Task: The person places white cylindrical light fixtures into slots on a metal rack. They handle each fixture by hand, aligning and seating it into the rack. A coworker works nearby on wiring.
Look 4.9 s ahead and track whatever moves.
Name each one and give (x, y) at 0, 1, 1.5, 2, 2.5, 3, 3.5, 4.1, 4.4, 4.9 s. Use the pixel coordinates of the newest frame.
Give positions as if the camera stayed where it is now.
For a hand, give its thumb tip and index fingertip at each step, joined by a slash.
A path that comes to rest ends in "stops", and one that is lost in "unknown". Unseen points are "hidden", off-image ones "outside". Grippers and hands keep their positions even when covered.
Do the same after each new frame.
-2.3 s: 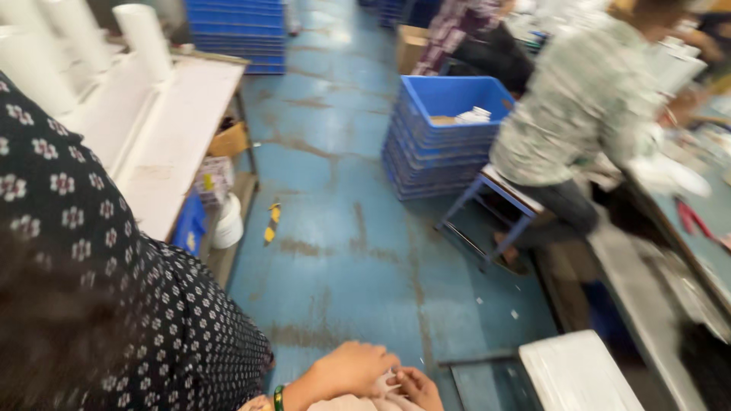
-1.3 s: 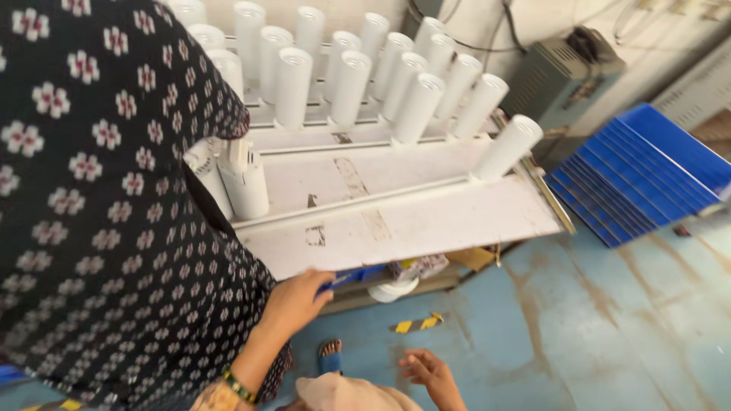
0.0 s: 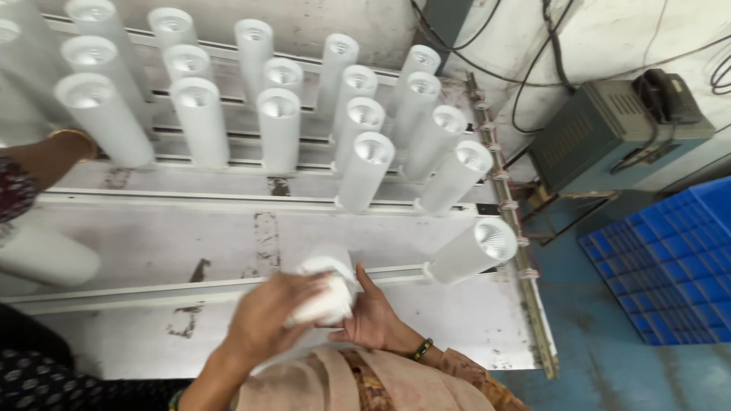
white cylindrical light fixture: (326, 288) (374, 230) (397, 247) (394, 251) (385, 255) (393, 253) (391, 265) (390, 254) (403, 261) (386, 259)
left hand: (318, 311)/(319, 283) (380, 256)/(369, 223) (394, 282)/(393, 249) (400, 285)/(399, 253) (345, 254)/(341, 216) (310, 268)/(307, 248) (314, 272)/(313, 253) (328, 268)/(324, 242) (409, 287)/(435, 232) (380, 281)/(406, 251)
right hand: (365, 262)/(323, 290) (403, 259)/(411, 241) (387, 309)/(399, 295) (361, 293)/(374, 268) (359, 290)/(380, 264) (368, 290)/(386, 265) (365, 296)/(377, 278) (369, 293)/(380, 268) (369, 299)/(376, 269) (372, 292)/(378, 259)

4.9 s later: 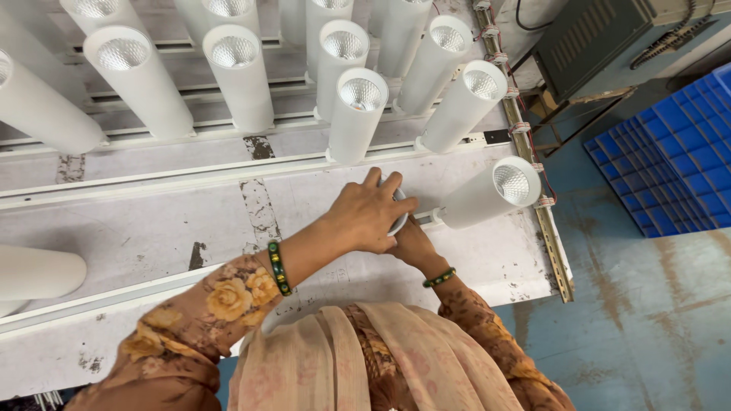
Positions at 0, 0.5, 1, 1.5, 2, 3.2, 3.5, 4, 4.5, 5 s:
white cylindrical light fixture: (389, 213) (404, 213) (402, 210) (408, 209) (401, 212) (392, 211) stops
white cylindrical light fixture: (38, 273) (38, 273) (38, 273) (38, 273) (38, 273) (44, 240) (153, 225) (218, 246) (244, 212) (252, 131)
left hand: (387, 244)/(410, 207) (412, 233)/(432, 205) (409, 237)/(425, 208) (414, 232)/(433, 202) (419, 224)/(431, 169) (84, 239)/outside (186, 238)/(162, 216) (241, 271)/(238, 211) (221, 232)/(183, 180) (266, 139)/(259, 89)
right hand: (378, 245)/(380, 210) (378, 238)/(385, 211) (376, 229)/(383, 200) (383, 232)/(396, 209) (389, 238)/(412, 206) (272, 278)/(275, 272) (212, 254)/(232, 210) (293, 199)/(274, 199) (314, 199)/(270, 202) (321, 209)/(309, 215)

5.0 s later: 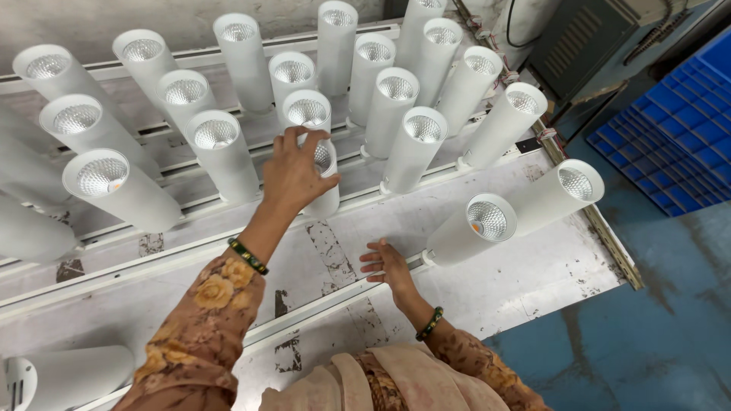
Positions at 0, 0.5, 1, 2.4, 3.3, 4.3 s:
white cylindrical light fixture: (318, 177) (336, 168) (342, 179) (340, 173) (326, 177) (326, 177)
white cylindrical light fixture: (69, 378) (69, 378) (69, 378) (69, 378) (36, 378) (356, 260)
left hand: (335, 182)/(327, 138) (361, 175)/(341, 130) (360, 193)/(344, 148) (358, 182)/(344, 142) (53, 354)/outside (267, 301)/(263, 277)
right hand: (383, 240)/(368, 247) (361, 244)/(354, 251) (353, 223)/(354, 216) (339, 220)/(347, 195) (364, 264)/(369, 249) (386, 284)/(359, 256)

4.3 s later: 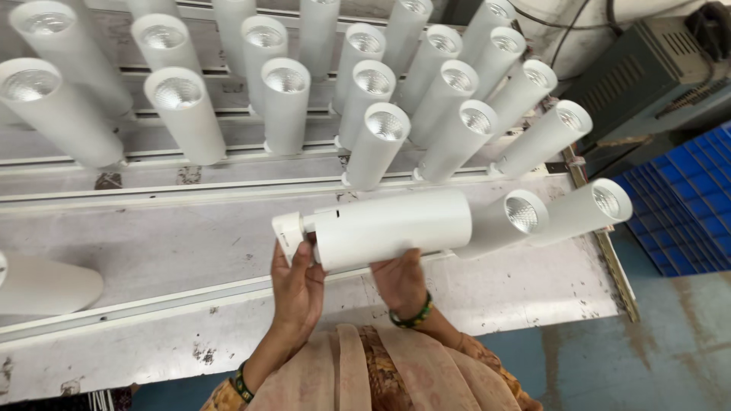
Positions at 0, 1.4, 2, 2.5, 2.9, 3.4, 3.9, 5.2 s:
white cylindrical light fixture: (386, 228) (403, 238) (400, 246) (405, 232) (406, 236) (408, 237) (408, 234) (392, 240)
left hand: (306, 241)/(302, 221) (304, 265)/(299, 250) (312, 252)/(308, 238) (439, 250)/(436, 205) (426, 254)/(424, 231) (427, 254)/(423, 232) (425, 254)/(423, 232) (101, 225)/(26, 211)
right hand: (415, 252)/(391, 224) (385, 260)/(400, 235) (382, 272)/(396, 242) (380, 280)/(386, 250) (372, 261)/(377, 234) (375, 258)/(376, 231) (375, 258)/(374, 236) (408, 287)/(414, 286)

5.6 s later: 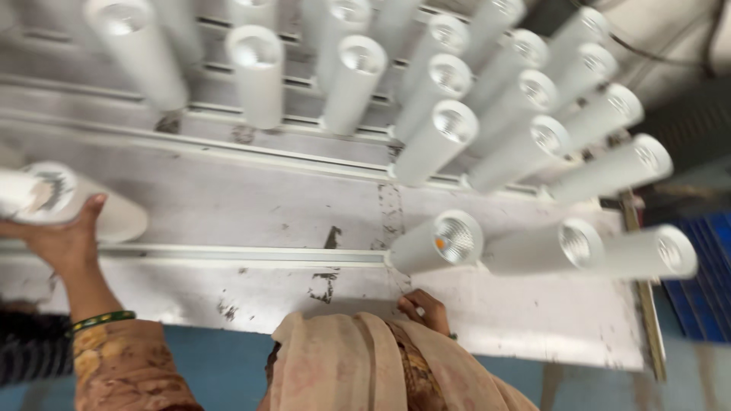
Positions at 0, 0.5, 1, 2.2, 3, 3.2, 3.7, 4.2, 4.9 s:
white cylindrical light fixture: (78, 203) (236, 206) (284, 215) (347, 118) (355, 137) (360, 139) (365, 141) (367, 142) (346, 137)
left hand: (102, 196)/outside (262, 226)/(230, 171) (334, 249)/(370, 203) (361, 152)/(334, 106) (370, 153)/(361, 87) (378, 160)/(388, 115) (381, 160)/(387, 127) (382, 159)/(388, 128) (355, 294)/(354, 293)
right hand: (401, 301)/(405, 303) (377, 290)/(375, 281) (364, 217)/(338, 204) (378, 284)/(361, 285) (340, 194)/(366, 169) (334, 180)/(354, 157) (347, 180)/(354, 154) (357, 185)/(371, 159) (357, 331)/(361, 325)

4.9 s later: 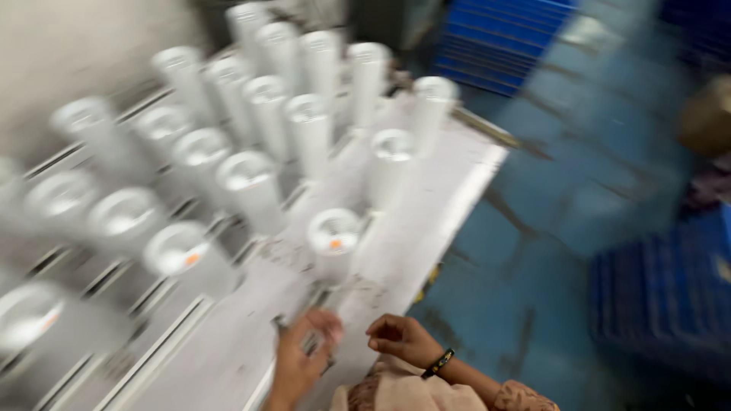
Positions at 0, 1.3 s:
left hand: (335, 331)/(334, 330) (664, 282)/(691, 266)
right hand: (370, 343)/(368, 336) outside/(728, 222)

